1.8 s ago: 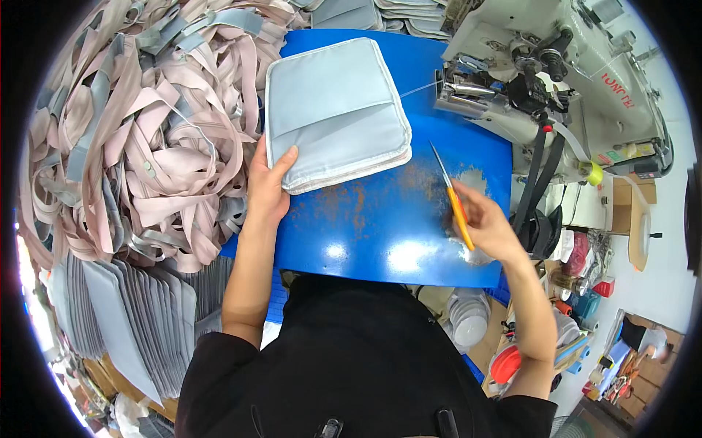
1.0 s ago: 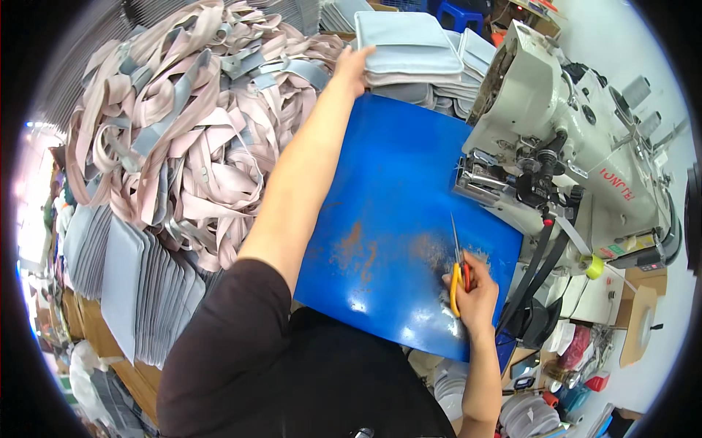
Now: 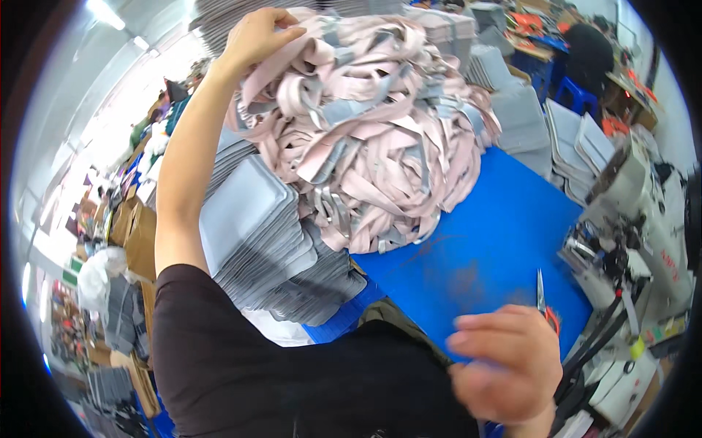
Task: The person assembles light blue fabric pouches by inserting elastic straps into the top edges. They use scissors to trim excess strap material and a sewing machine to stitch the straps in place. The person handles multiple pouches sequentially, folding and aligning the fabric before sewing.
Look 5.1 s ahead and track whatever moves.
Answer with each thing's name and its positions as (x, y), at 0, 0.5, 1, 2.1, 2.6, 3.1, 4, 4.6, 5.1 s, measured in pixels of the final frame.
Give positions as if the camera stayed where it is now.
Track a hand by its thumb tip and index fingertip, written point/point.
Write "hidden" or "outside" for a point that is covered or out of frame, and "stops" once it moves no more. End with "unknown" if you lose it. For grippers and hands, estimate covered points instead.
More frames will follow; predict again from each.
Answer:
pink zipper loop with blue tab: hidden hidden hidden (532, 250) (489, 285) (502, 278) (490, 275) (484, 256) (480, 250)
left hand: (314, 23)/(304, 15) outside outside (479, 255)/(485, 246) unknown
right hand: (477, 359)/(473, 350) (522, 360)/(520, 353) (502, 255)/(531, 215) (518, 306)/(532, 291) (522, 315)/(519, 314) (537, 320)/(541, 311) (530, 279)/(524, 267) (533, 264)/(532, 248) (511, 262)/(520, 251)

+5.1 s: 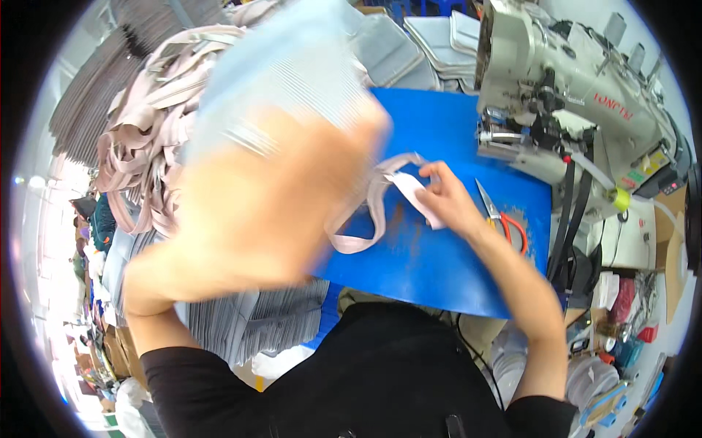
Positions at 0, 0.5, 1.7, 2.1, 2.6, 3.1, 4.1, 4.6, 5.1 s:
pink zipper loop with blue tab: (384, 199) hidden (449, 196) (453, 197) hidden hidden hidden (471, 213) (461, 196)
light blue panel with mesh pocket: (280, 93) (414, 228) (415, 235) (415, 233) (417, 193) (423, 182) (436, 173) (435, 146) (436, 109)
left hand: (283, 181)/(323, 141) (496, 253)/(497, 224) (419, 179)/(409, 167) (420, 167)/(410, 159) (451, 118)/(447, 114) (453, 105)/(468, 95) (450, 133)/(458, 110) (410, 189)/(460, 174) (419, 143)/(469, 146)
right hand: (421, 191)/(424, 176) (460, 228)/(454, 215) (456, 240)/(458, 238) (453, 238)/(455, 238) (467, 183)/(459, 179) (473, 163)/(465, 162) (482, 151)/(474, 154) (479, 178)/(471, 168) (476, 159)/(468, 150)

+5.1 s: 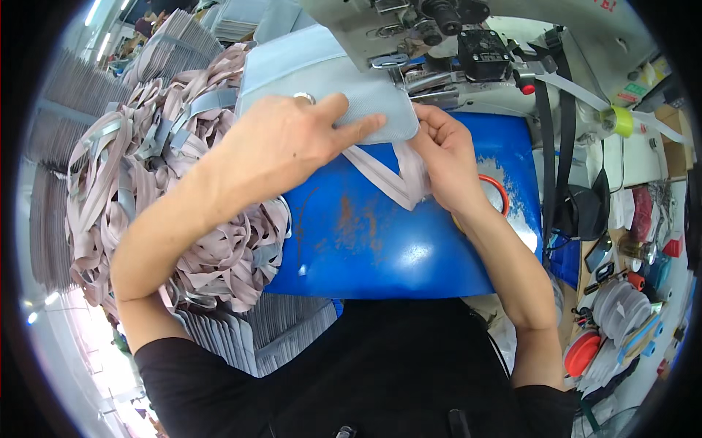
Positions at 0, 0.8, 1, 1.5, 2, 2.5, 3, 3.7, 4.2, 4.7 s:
pink zipper loop with blue tab: (397, 181) (327, 124) (310, 111) (408, 192) (390, 149) (400, 173) (313, 216) (391, 200) (372, 169) (409, 198)
light blue panel with mesh pocket: (327, 85) (318, 155) (365, 161) (340, 133) (359, 79) (316, 161) (378, 177) (348, 127) (358, 85) (322, 141)
left hand: (316, 140)/(383, 116) (392, 143)/(398, 113) (401, 165)/(406, 114) (344, 194)/(396, 163) (335, 110)/(372, 91) (374, 132)/(388, 108) (395, 241)/(417, 203) (332, 195)/(404, 168) (333, 109)/(373, 93) (391, 140)/(399, 108)
right hand: (407, 122)/(397, 112) (404, 117)/(394, 107) (409, 119)/(398, 105) (415, 133)/(402, 116) (407, 114)/(397, 107) (404, 112)/(397, 106) (411, 127)/(399, 114) (418, 142)/(406, 125) (407, 110)/(401, 100) (407, 115)/(402, 104)

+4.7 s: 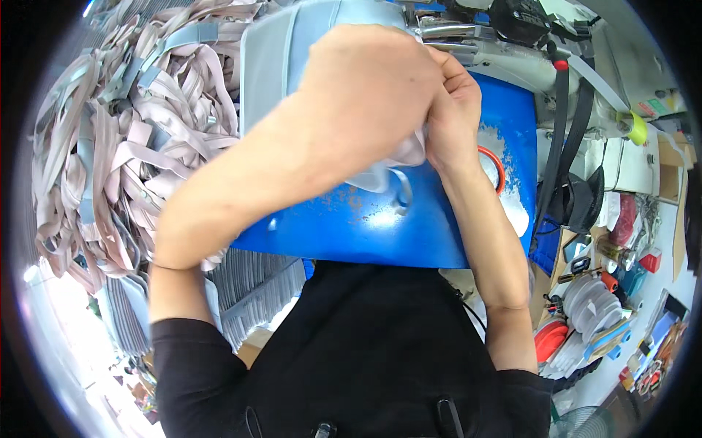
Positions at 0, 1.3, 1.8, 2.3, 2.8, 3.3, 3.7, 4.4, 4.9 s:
pink zipper loop with blue tab: (406, 153) (432, 102) (413, 83) (395, 67) (378, 83) (388, 71) (346, 199) hidden hidden
light blue panel with mesh pocket: (313, 77) (348, 88) (334, 58) (353, 32) (329, 67) (314, 90) (330, 102) (371, 125) (377, 131)
left hand: (397, 84)/(411, 51) (385, 163)/(422, 144) (399, 115)/(429, 94) (354, 64)/(390, 18) (343, 56)/(402, 38) (362, 45)/(398, 28) (383, 59)/(402, 30) (389, 76)/(416, 43) (400, 84)/(428, 60)
right hand: (417, 62)/(411, 49) (422, 128)/(426, 105) (421, 93)/(411, 80) (414, 40)/(413, 45) (402, 63)/(406, 52) (409, 54)/(412, 51) (411, 50)/(411, 52) (416, 100)/(415, 81) (430, 86)/(410, 72)

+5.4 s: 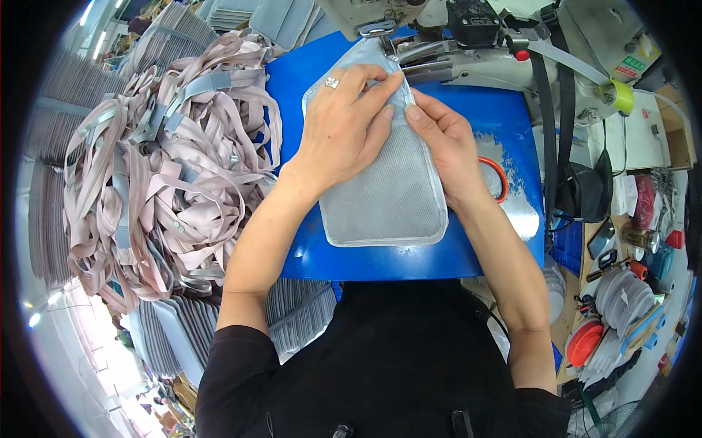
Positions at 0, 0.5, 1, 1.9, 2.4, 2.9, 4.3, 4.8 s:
scissors with yellow and red handles: (493, 177) (493, 177) (493, 177) (493, 177) (493, 177) (493, 177) (463, 155) (476, 162)
pink zipper loop with blue tab: hidden hidden hidden hidden (343, 131) (365, 122) hidden (360, 217)
light blue panel with mesh pocket: (378, 148) (372, 150) (346, 144) (340, 129) (324, 69) (326, 66) (293, 134) (380, 196)
left hand: (383, 111)/(403, 79) (379, 101)/(390, 71) (284, 142)/(277, 113) (271, 118)/(262, 90) (257, 57)/(250, 42) (273, 82)/(276, 72) (283, 187)/(275, 158) (277, 294)/(273, 279)
right hand: (411, 108)/(393, 94) (411, 88)/(389, 78) (515, 57)/(482, 60) (414, 114)/(396, 101) (439, 90)/(432, 71) unknown

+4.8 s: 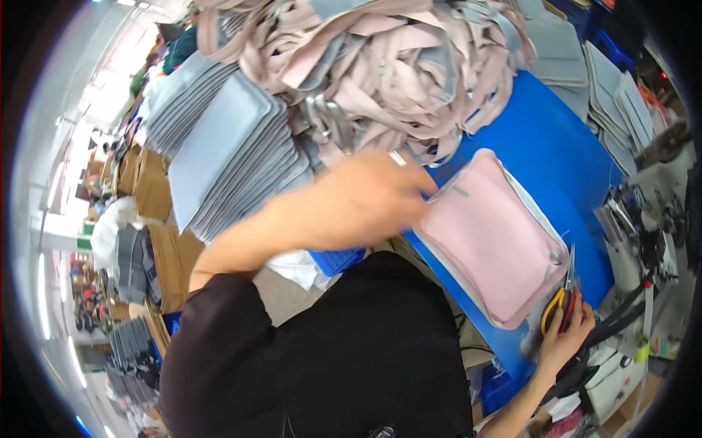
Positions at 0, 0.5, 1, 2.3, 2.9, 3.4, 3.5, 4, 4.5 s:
scissors with yellow and red handles: (568, 289) (569, 285) (584, 304) stops
pink zipper loop with blue tab: (494, 235) (494, 235) (494, 235) (525, 235) (534, 252) hidden hidden hidden hidden
light blue panel with mesh pocket: (494, 238) (494, 238) (494, 238) (515, 224) (526, 237) hidden hidden hidden hidden
plain light blue fabric panel: (217, 148) (215, 151) (434, 177) (484, 274) (494, 281) (535, 223) (531, 216) (543, 207) (551, 200)
left hand: (399, 219)/(416, 207) (258, 110)/(257, 104) (457, 34)/(458, 26) (493, 213)/(496, 203) (510, 224)/(512, 213) (603, 165)/(596, 149) (605, 166)/(597, 150) (608, 162)/(605, 156) (616, 162)/(614, 158)
right hand: (566, 311)/(582, 294) (559, 301)/(572, 286) (479, 248)/(494, 219) (543, 279)/(555, 281) (545, 293)/(564, 306) (572, 257)/(569, 254) (572, 248)/(565, 247) (593, 227)/(576, 224) (601, 218)/(586, 215)

